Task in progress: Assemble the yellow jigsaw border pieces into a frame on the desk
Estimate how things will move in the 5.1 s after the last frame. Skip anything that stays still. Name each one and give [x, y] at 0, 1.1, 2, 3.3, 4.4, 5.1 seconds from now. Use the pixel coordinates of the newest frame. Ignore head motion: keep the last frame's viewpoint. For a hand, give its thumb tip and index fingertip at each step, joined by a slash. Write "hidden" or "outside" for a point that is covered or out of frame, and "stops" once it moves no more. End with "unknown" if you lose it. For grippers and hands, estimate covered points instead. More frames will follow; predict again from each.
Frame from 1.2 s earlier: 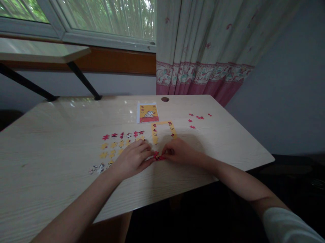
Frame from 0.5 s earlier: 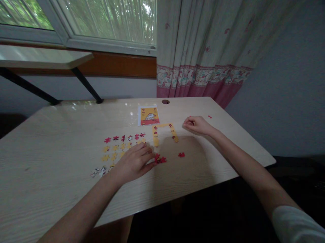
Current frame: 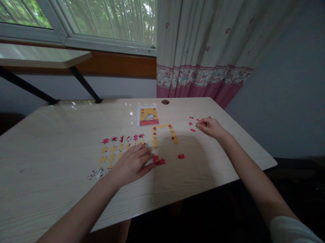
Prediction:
red jigsaw piece: [193, 130] [193, 131] [170, 153] [169, 158] stops
left hand: [155, 163]/[157, 159] [155, 165]/[157, 158] [155, 168]/[161, 166] [156, 170]/[162, 167] [156, 169]/[161, 164] [152, 164]/[155, 162]
right hand: [198, 125]/[198, 126] [194, 132]/[193, 132] [172, 154]/[172, 153] [183, 159]/[182, 155] [183, 157]/[182, 154] [209, 118]/[208, 119]

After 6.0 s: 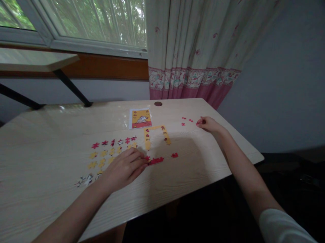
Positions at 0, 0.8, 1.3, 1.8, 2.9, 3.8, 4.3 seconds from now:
red jigsaw piece: [198, 124] [168, 136] [166, 139] [167, 144] [174, 150] stops
left hand: [145, 166]/[148, 164] [166, 141]/[167, 141] [165, 138]/[164, 140] [166, 143]/[166, 147] [180, 177]/[176, 161] stops
right hand: [197, 126]/[197, 125] [169, 137]/[170, 135] [168, 142]/[169, 139] [171, 146]/[168, 144] [177, 153]/[176, 149] [174, 152]/[173, 150] [177, 147]/[176, 146]

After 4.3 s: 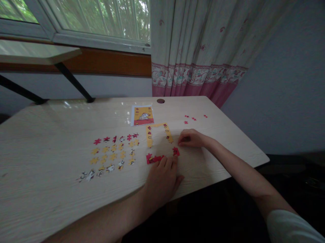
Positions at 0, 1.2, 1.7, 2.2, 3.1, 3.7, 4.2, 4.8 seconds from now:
red jigsaw piece: [186, 122] [186, 122] [186, 122] [186, 123] [186, 124] [186, 125] [173, 145] [171, 156]
left hand: [181, 176]/[177, 158] [180, 176]/[177, 160] [181, 176]/[178, 161] [154, 157]/[157, 156] [150, 155]/[150, 156] [152, 157]/[153, 157] [156, 163]/[159, 161] [162, 167]/[168, 162]
right hand: [179, 145]/[178, 145] [183, 135]/[184, 136] [190, 124]/[186, 122] [188, 125]/[186, 123] [188, 125]/[187, 124] [186, 126]/[186, 125] [173, 146]/[174, 145] [175, 156]/[174, 150]

